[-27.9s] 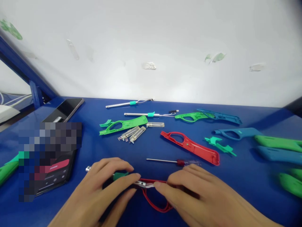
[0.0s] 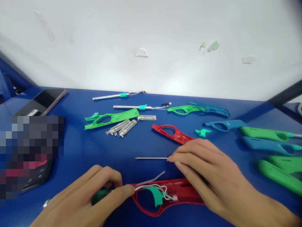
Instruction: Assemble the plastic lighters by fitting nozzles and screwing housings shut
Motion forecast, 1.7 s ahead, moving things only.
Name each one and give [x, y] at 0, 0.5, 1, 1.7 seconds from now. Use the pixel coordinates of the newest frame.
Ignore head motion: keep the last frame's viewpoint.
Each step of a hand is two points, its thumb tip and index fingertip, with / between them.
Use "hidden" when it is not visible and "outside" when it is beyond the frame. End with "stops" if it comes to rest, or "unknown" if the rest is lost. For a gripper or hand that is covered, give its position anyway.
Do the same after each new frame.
right hand: [181, 162]/[169, 162] [176, 161]/[164, 160] [178, 168]/[165, 168] [183, 175]/[168, 176]

